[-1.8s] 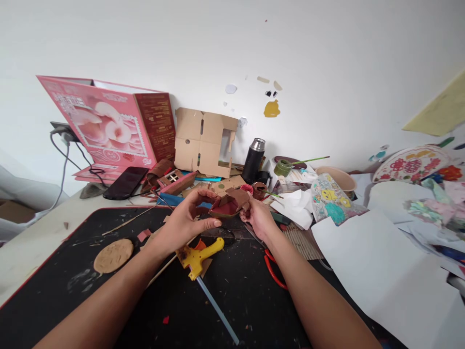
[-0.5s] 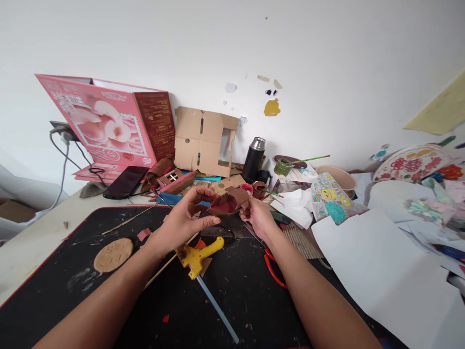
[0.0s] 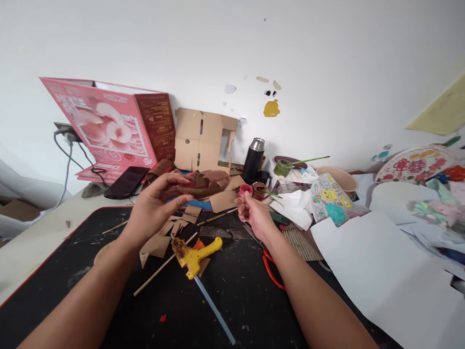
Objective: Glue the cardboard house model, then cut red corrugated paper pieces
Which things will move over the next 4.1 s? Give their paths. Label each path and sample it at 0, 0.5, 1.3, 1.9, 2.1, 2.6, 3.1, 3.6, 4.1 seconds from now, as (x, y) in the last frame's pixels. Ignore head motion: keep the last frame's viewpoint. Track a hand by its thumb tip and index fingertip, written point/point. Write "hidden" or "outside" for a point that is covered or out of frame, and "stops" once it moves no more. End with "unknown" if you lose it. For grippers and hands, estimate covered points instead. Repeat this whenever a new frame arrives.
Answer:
small red-brown cardboard house model: (203, 183) (197, 189) (204, 195) stops
left hand: (195, 197)/(188, 185) (198, 201)/(196, 201) (203, 213)/(207, 218) (204, 211)/(208, 216) (192, 196)/(196, 193) (174, 188)/(171, 183) (175, 187)/(170, 183) (177, 186)/(170, 184) (184, 185)/(171, 182)
right hand: (243, 189)/(238, 203) (243, 189)/(234, 204) (235, 192)/(231, 207) (231, 195)/(229, 209) (230, 196)/(228, 209) (230, 199)/(227, 210) (228, 203)/(226, 213) (226, 205)/(226, 215) (225, 206)/(227, 216)

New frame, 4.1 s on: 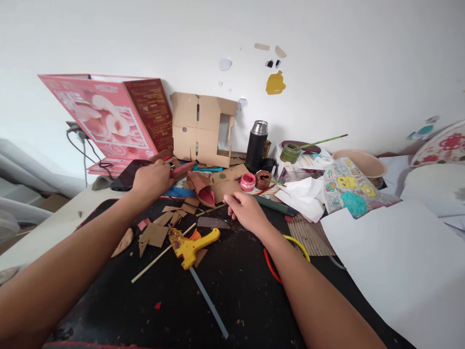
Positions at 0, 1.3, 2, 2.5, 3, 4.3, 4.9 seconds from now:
yellow hot glue gun: (192, 247) (192, 247) (202, 242) (157, 224) (136, 221) (130, 217) (130, 217)
thin wooden paintbrush: (219, 207) (219, 208) (217, 209) (216, 209) (215, 209) (210, 210) (210, 210)
left hand: (183, 175)/(171, 173) (197, 193)/(199, 190) (208, 242)/(206, 240) (171, 231)/(171, 231) (149, 218)/(149, 219) (204, 204)/(207, 212) (210, 249)/(225, 240)
right hand: (224, 196)/(226, 207) (223, 199)/(226, 209) (222, 201)/(224, 211) (221, 202)/(223, 211) (221, 204)/(221, 210) (216, 205)/(222, 211) (218, 206)/(219, 209)

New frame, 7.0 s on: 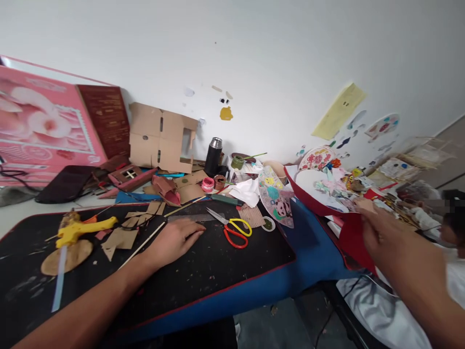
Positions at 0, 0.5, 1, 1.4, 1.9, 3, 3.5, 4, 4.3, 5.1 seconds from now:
red corrugated paper sheet with white back: (334, 213) (320, 226) (293, 250) (246, 243) (237, 230) (238, 225) (238, 225) (239, 225) (240, 229) (234, 225)
left hand: (201, 232)/(205, 231) (201, 231)/(206, 228) (198, 206)/(204, 211) (179, 245)/(176, 235) (152, 258)/(161, 244) (179, 240)/(178, 237) (178, 243)/(176, 237) (182, 240)/(179, 236) (174, 240)/(174, 235) (191, 217)/(162, 181)

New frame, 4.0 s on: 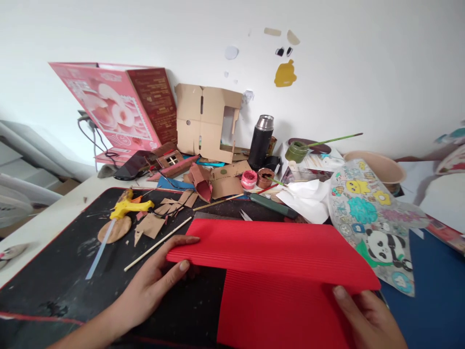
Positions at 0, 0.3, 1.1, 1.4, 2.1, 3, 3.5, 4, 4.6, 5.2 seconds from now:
red corrugated paper sheet with white back: (276, 269) (275, 277) (256, 271) (251, 274) (214, 264) (174, 312) (185, 307) (174, 296) (167, 220) (165, 220)
left hand: (190, 255)/(197, 242) (178, 254)/(189, 240) (189, 237)/(174, 171) (185, 222)/(190, 187) (156, 218)/(167, 189) (130, 229)/(159, 215) unknown
right hand: (328, 281)/(326, 299) (332, 284)/(326, 287) (340, 275)/(315, 264) (329, 256)/(310, 245) (287, 243)/(274, 236) (259, 265)/(251, 261) (253, 279)/(243, 271) (259, 271)/(247, 266) (259, 264)/(258, 273) (267, 257)/(268, 276)

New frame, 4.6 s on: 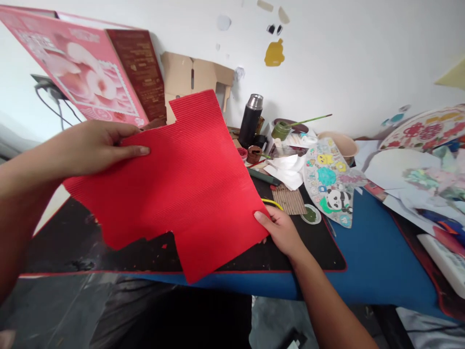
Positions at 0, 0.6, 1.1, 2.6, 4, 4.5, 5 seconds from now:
red corrugated paper sheet with white back: (178, 184) (176, 185) (183, 179) (205, 174) (199, 172) (222, 181) (245, 188)
left hand: (153, 146)/(145, 146) (152, 149)/(149, 149) (152, 156)/(155, 150) (162, 161)/(164, 158) (151, 160)/(157, 156) (181, 176)/(179, 175) (172, 168)/(177, 166)
right hand: (254, 212)/(252, 221) (260, 207)/(260, 222) (275, 205)/(268, 225) (282, 199)/(282, 217) (269, 214)/(249, 218) (247, 206)/(246, 218) (255, 213)/(255, 225)

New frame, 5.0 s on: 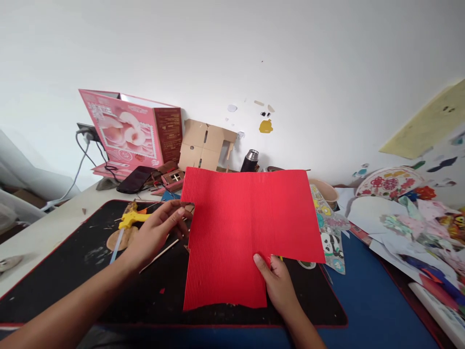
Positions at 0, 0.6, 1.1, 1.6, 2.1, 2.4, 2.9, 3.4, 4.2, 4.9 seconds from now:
red corrugated paper sheet with white back: (246, 228) (245, 230) (246, 230) (248, 232) (255, 231) (266, 231) (259, 233) (260, 227) (264, 233) (266, 240)
left hand: (190, 209)/(191, 207) (187, 193)/(186, 198) (193, 172)/(191, 178) (191, 176)/(192, 180) (175, 189)/(176, 186) (167, 192)/(168, 190) (188, 211)/(193, 207) (204, 188)/(207, 181) (211, 185)/(208, 180) (203, 197)/(216, 189)
right hand: (255, 254)/(254, 268) (255, 256)/(262, 274) (255, 256)/(260, 275) (254, 258)/(268, 279) (258, 257)/(266, 278) (262, 254)/(261, 266) (266, 254)/(261, 260) (266, 254)/(267, 273) (271, 256)/(270, 273) (281, 254)/(274, 255)

